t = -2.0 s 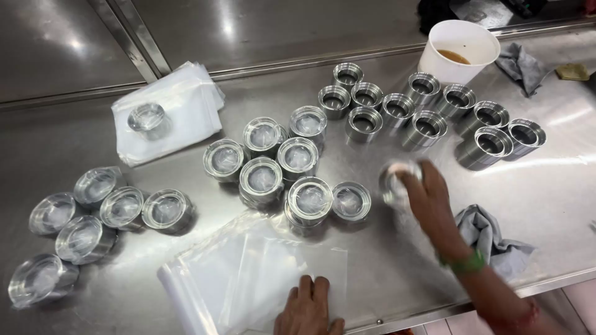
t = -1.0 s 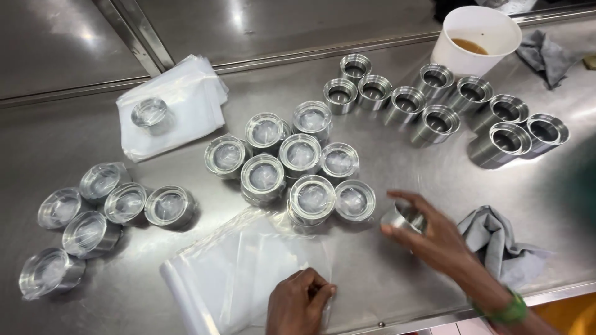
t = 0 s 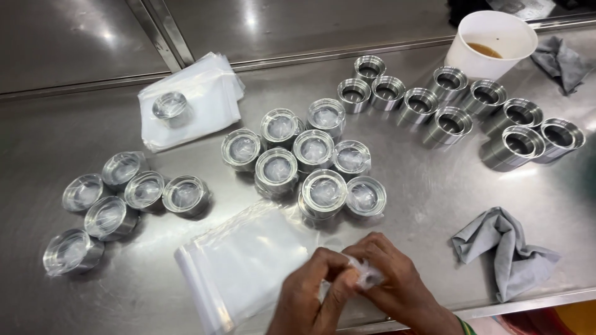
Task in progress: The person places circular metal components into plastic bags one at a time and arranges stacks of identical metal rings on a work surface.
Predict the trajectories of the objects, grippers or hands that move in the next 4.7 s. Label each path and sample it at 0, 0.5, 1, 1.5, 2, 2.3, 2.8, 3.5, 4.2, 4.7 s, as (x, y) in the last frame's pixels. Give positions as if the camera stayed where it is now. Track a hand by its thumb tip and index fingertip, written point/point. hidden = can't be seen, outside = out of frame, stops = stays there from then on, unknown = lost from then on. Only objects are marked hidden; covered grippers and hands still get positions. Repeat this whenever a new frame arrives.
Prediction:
steel ring: (340, 277) (355, 250) (368, 159) (350, 153) (348, 160) (354, 161) (366, 174) (371, 163) (374, 169) (343, 145)
bagged steel ring: (124, 169) (124, 169) (124, 169) (124, 169) (124, 169) (124, 169) (124, 169) (124, 169) (52, 123) (52, 122)
bagged steel ring: (84, 194) (84, 194) (84, 194) (84, 194) (84, 194) (84, 194) (84, 194) (84, 194) outside outside
bagged steel ring: (145, 190) (145, 190) (145, 190) (145, 190) (145, 190) (145, 190) (141, 192) (134, 195) (32, 171) (19, 166)
bagged steel ring: (185, 195) (185, 195) (185, 195) (185, 195) (185, 195) (185, 195) (185, 195) (174, 197) (25, 264) (28, 261)
bagged steel ring: (109, 218) (109, 218) (109, 218) (109, 218) (109, 218) (109, 218) (109, 218) (109, 218) (16, 224) (18, 222)
bagged steel ring: (71, 252) (71, 252) (71, 252) (71, 252) (71, 252) (71, 252) (71, 252) (71, 252) outside outside
bagged steel ring: (365, 196) (365, 196) (365, 196) (365, 196) (350, 201) (356, 201) (365, 201) (374, 201) (378, 207) (342, 185)
shallow steel ring: (170, 107) (170, 107) (170, 107) (170, 107) (170, 107) (170, 107) (157, 87) (93, 98) stops
stack of clear plastic bags: (244, 265) (244, 265) (254, 265) (262, 265) (264, 258) stops
left hand: (350, 274)/(349, 273) (371, 270)/(341, 232) (266, 214)/(243, 193) (269, 240)/(256, 226) (237, 167)/(224, 149) (177, 150)/(163, 120) (172, 126)/(162, 104) (197, 198)/(181, 179) (75, 150)/(47, 131) (339, 124)/(334, 100)
right hand: (344, 284)/(349, 254) (364, 288)/(362, 252) (362, 148)/(369, 150) (371, 198)/(377, 133) (345, 237)/(346, 162) (353, 213)/(352, 170) (363, 183)/(368, 167) (370, 175)/(374, 166) (379, 193)/(373, 178) (335, 214)/(337, 155)

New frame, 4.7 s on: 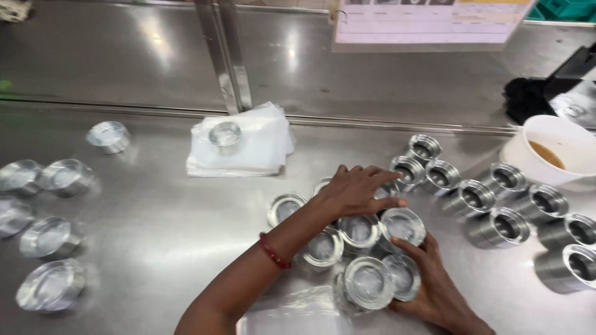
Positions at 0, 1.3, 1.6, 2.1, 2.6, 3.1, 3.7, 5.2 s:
steel ring: (402, 228) (213, 201) (172, 199) (146, 199) (81, 163) stops
bagged steel ring: (51, 286) (51, 286) (51, 286) (51, 286) (51, 286) (51, 286) (51, 286) outside
stack of bagged steel rings: (287, 211) (151, 273) (122, 289) (101, 288) (73, 277) hidden hidden (24, 265)
stack of bagged steel rings: (328, 191) (163, 223) (120, 235) (86, 240) (68, 231) stops
stack of bagged steel rings: (384, 193) (180, 180) (121, 184) (88, 189) (77, 191) (92, 184) (129, 160) (85, 147)
stack of bagged steel rings: (359, 231) (193, 244) (148, 248) (118, 240) (108, 240) (108, 240) (108, 240) (75, 233)
stack of bagged steel rings: (321, 248) (158, 307) (136, 297) (136, 297) (136, 297) (136, 297) (136, 297) (112, 257)
bagged steel ring: (366, 284) (245, 283) (255, 284) (255, 284) (250, 272) (202, 207) (201, 207) (148, 209)
bagged steel ring: (400, 276) (230, 234) (187, 228) (169, 220) (161, 217) (161, 217) (161, 217) hidden
left hand: (405, 208)/(397, 177) (204, 334)/(138, 280) (214, 327)/(120, 286) (193, 304)/(111, 275) (119, 280)/(86, 261) (116, 164)/(78, 171) (128, 161)/(142, 144) (125, 278)/(44, 243)
right hand: (385, 304)/(396, 239) (228, 268)/(197, 215) (180, 264)/(152, 215) (173, 248)/(148, 206) (258, 323)/(233, 266) (202, 239)/(186, 205) (208, 248)/(185, 212) (147, 274)/(131, 220)

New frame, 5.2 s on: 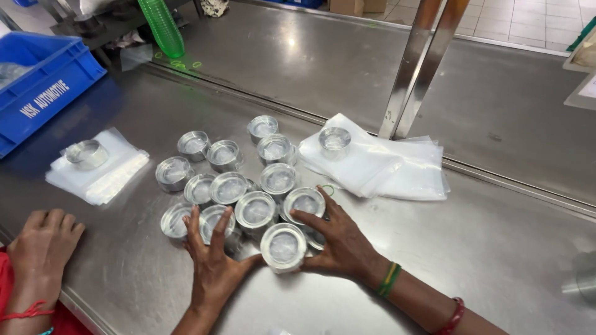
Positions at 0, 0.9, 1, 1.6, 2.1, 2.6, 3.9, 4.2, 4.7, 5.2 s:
steel ring: (587, 277) (587, 277) (587, 277) (587, 277) (587, 277) (587, 277) (587, 277) (587, 277) outside outside
bagged steel ring: (179, 221) (172, 192) (172, 192) (172, 192) hidden hidden hidden hidden hidden hidden
stack of bagged steel rings: (216, 224) (200, 194) (202, 193) (202, 193) hidden hidden hidden hidden hidden hidden
stack of bagged steel rings: (255, 211) (236, 174) (236, 174) (236, 174) (236, 174) (236, 174) (236, 174) (236, 174) hidden hidden
stack of bagged steel rings: (283, 248) (258, 213) stops
bagged steel ring: (304, 207) (277, 170) (277, 170) (277, 170) (277, 170) (277, 170) outside outside outside outside
left hand: (268, 262)/(228, 210) (212, 212)/(187, 196) (213, 220)/(193, 211) outside outside outside outside outside outside outside
right hand: (294, 271)/(293, 214) (337, 226)/(341, 211) (353, 246)/(354, 235) outside outside (479, 298)/(473, 280) outside outside outside outside

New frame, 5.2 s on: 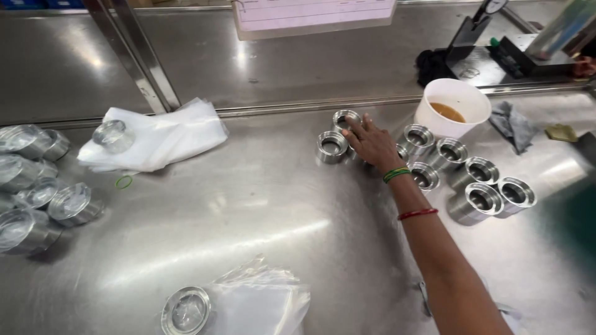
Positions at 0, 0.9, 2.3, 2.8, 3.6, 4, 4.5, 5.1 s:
steel ring: (365, 147) (325, 294) (318, 290) (224, 232) (210, 208) stops
steel ring: (332, 146) (332, 146) (332, 146) (332, 146) (299, 330) (250, 320) (282, 297) (260, 264)
left hand: (285, 325)/(276, 331) (296, 322)/(290, 328) (320, 321)/(310, 303) outside/(295, 333) (277, 324)/outside (307, 318)/(305, 315) (290, 312)/(276, 287) outside/(294, 334)
right hand: (343, 134)/(348, 116) (322, 307)/(316, 253) (312, 308)/(323, 272) (226, 223)/(233, 200) outside/(295, 285) (291, 334)/(288, 293) (308, 327)/(292, 309) (268, 238)/(276, 242)

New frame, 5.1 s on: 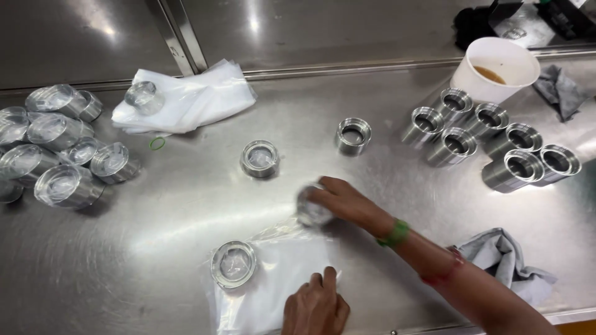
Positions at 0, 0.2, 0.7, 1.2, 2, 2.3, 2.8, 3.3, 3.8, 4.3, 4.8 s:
steel ring: (314, 206) (281, 185) stops
steel ring: (353, 136) (354, 132) (355, 252) (285, 265) (345, 244) (354, 213) (301, 153) stops
steel ring: (425, 124) (425, 124) (425, 124) (425, 124) (425, 124) (425, 124) (431, 119) (371, 244) (316, 262) (329, 252) (362, 243)
left hand: (338, 302)/(328, 282) (320, 290)/(314, 288) (330, 280)/(328, 284) (316, 268)/(314, 275) (353, 269)/(329, 242) (354, 299)/(330, 256) (319, 289)/(315, 286) (332, 289)/(318, 288) (310, 263)/(304, 270) (324, 270)/(317, 234) (368, 274)/(348, 254)
right hand: (307, 191)/(312, 197) (302, 149)/(312, 119) (357, 273)/(344, 228) (325, 305)/(319, 246) (340, 274)/(349, 237) (350, 190)/(358, 180) (370, 114)/(385, 96) (349, 273)/(348, 218) (331, 254)/(331, 227) (346, 271)/(345, 259) (347, 273)/(365, 228)

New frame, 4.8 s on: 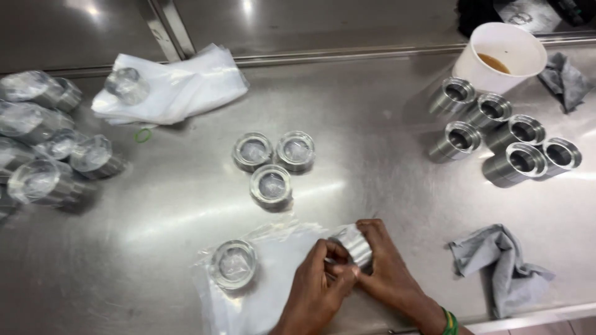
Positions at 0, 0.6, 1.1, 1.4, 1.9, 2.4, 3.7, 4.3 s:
steel ring: (351, 245) (304, 191) stops
steel ring: (459, 140) (459, 140) (370, 253) (322, 284) (332, 278) (348, 251) (326, 158) (326, 158)
steel ring: (455, 94) (455, 94) (455, 94) (455, 94) (455, 94) (455, 94) (409, 166) (303, 285)
left hand: (358, 275)/(338, 254) (306, 282)/(300, 277) (318, 285)/(310, 285) (296, 280)/(293, 288) (346, 286)/(336, 259) (356, 279)/(334, 249) (321, 297)/(305, 289) (297, 276)/(291, 285)
right hand: (337, 273)/(356, 227) (348, 134)/(357, 124) (355, 277)/(357, 225) (313, 296)/(316, 238) (331, 289)/(332, 266) (353, 291)/(345, 257) (389, 184)/(400, 150) (312, 274)/(319, 248)

